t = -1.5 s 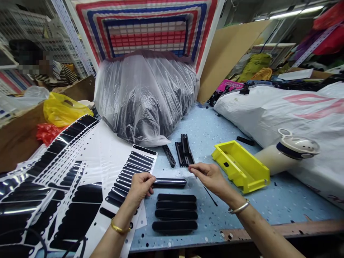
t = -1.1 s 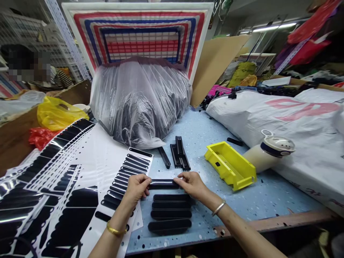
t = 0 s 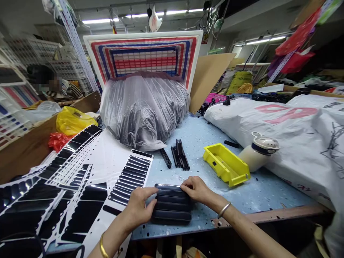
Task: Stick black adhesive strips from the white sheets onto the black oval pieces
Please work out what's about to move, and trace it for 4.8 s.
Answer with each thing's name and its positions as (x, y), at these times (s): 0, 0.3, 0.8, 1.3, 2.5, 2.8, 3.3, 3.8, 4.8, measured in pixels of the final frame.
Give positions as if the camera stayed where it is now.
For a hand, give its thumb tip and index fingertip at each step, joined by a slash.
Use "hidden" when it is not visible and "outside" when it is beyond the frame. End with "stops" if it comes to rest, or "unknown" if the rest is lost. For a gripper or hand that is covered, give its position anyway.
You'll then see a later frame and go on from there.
black oval piece: (169, 188) (171, 187) (171, 187) (171, 189) (167, 167) stops
black oval piece: (172, 195) (173, 194) (171, 193) (171, 195) (169, 171) stops
black oval piece: (173, 201) (174, 200) (172, 199) (173, 201) (171, 174) stops
black oval piece: (173, 208) (175, 207) (172, 205) (173, 207) (172, 176) stops
black oval piece: (172, 216) (174, 216) (173, 215) (172, 220) (171, 203) stops
left hand: (153, 199)/(160, 190) (161, 196)/(156, 177) (166, 210)/(158, 177) (154, 223)/(158, 182) (160, 164)/(155, 178) (154, 171)/(157, 170) (155, 171)/(159, 170) (160, 182)/(156, 179) (154, 206)/(159, 198)
right hand: (181, 184)/(183, 191) (188, 180)/(181, 184) (179, 194)/(179, 180) (190, 236)/(182, 193) (174, 169)/(184, 178) (183, 174)/(180, 174) (182, 172)/(177, 172) (189, 188)/(189, 186) (188, 207)/(186, 199)

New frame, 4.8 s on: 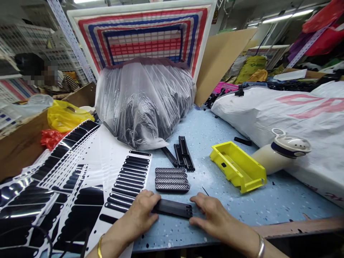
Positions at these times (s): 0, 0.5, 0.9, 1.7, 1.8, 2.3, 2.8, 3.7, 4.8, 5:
black oval piece: (170, 171) (170, 171) (175, 172) (172, 188) (172, 188) (169, 186) stops
black oval piece: (171, 176) (171, 176) (175, 177) (174, 194) (174, 194) (170, 194) stops
black oval piece: (171, 181) (171, 181) (175, 183) (175, 202) (175, 202) (170, 202) stops
black oval piece: (173, 188) (173, 188) (175, 190) (176, 210) (177, 210) (171, 210) stops
black oval piece: (172, 209) (173, 194) (175, 196) (178, 217) (178, 217) (174, 221) stops
black adhesive strip: (111, 220) (111, 220) (111, 220) (111, 220) (111, 220) (111, 220) (114, 243) (119, 227) (148, 183) (173, 213)
white sheet of black strips: (125, 196) (125, 196) (125, 196) (125, 196) (125, 196) (127, 202) (132, 210) (128, 205) (114, 188) (110, 193)
left hand: (154, 213)/(159, 205) (154, 195)/(155, 192) (161, 171)/(165, 166) (155, 188)/(155, 176) (156, 188)/(155, 177) (94, 228)/(97, 223) outside (110, 240)/(108, 244) (92, 197)/(93, 199) (85, 204)/(85, 199)
right hand: (192, 215)/(190, 204) (192, 190)/(193, 199) (188, 174)/(181, 171) (191, 188)/(181, 184) (190, 189)/(181, 185) (182, 216)/(176, 209) (126, 240)/(126, 238) (111, 233)/(119, 227) (162, 181)/(163, 179) (187, 205)/(184, 196)

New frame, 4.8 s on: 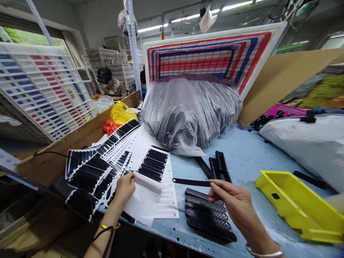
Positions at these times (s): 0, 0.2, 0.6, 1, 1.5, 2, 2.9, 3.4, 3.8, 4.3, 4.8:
black oval piece: (211, 229) (211, 229) (211, 229) (211, 229) (211, 229) (209, 232) (206, 237) stops
black adhesive strip: (193, 183) (221, 216) (212, 256) (214, 250) (209, 248) (217, 230) (207, 233) stops
white sheet of black strips: (148, 181) (146, 183) (142, 189) stops
left hand: (136, 180)/(138, 182) (135, 182)/(134, 179) (190, 224)/(186, 238) (195, 228)/(190, 241) (191, 229)/(188, 237) (192, 229)/(194, 224) (190, 233)/(192, 225) stops
right hand: (208, 185)/(204, 185) (237, 216)/(229, 208) outside outside/(219, 249) outside/(217, 256) (234, 243)/(229, 240) (225, 243)/(219, 240) (225, 244)/(217, 239) (225, 245)/(217, 242) stops

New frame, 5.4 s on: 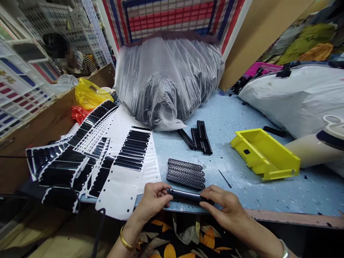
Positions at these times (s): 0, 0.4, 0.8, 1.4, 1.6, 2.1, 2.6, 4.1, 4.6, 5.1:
left hand: (172, 197)/(174, 190) (172, 197)/(173, 190) (172, 196)/(173, 191) (173, 196)/(173, 191) (173, 196)/(173, 190) (174, 187)/(171, 193) (173, 188)/(172, 190) (175, 189)/(175, 192) stops

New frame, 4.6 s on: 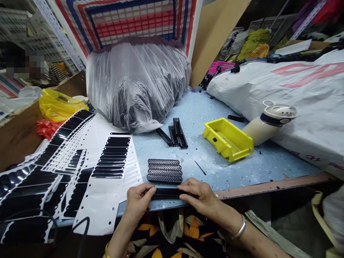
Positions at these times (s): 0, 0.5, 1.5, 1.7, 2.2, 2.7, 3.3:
black adhesive strip: (167, 192) (167, 192) (172, 192) (179, 192) stops
thin black pick tool: (200, 168) (200, 168) (197, 167) (199, 169) (193, 198) (188, 196) (187, 194)
left hand: (156, 187)/(157, 190) (157, 187)/(157, 189) (175, 199)/(175, 192) (182, 196)/(181, 190) (177, 195)/(176, 201) (178, 197)/(179, 195) (178, 196)/(179, 196)
right hand: (180, 194)/(173, 188) (180, 195)/(175, 190) (198, 168)/(199, 171) (203, 171)/(202, 178) (200, 201)/(196, 207) (200, 198)/(190, 198) (195, 196)/(187, 200)

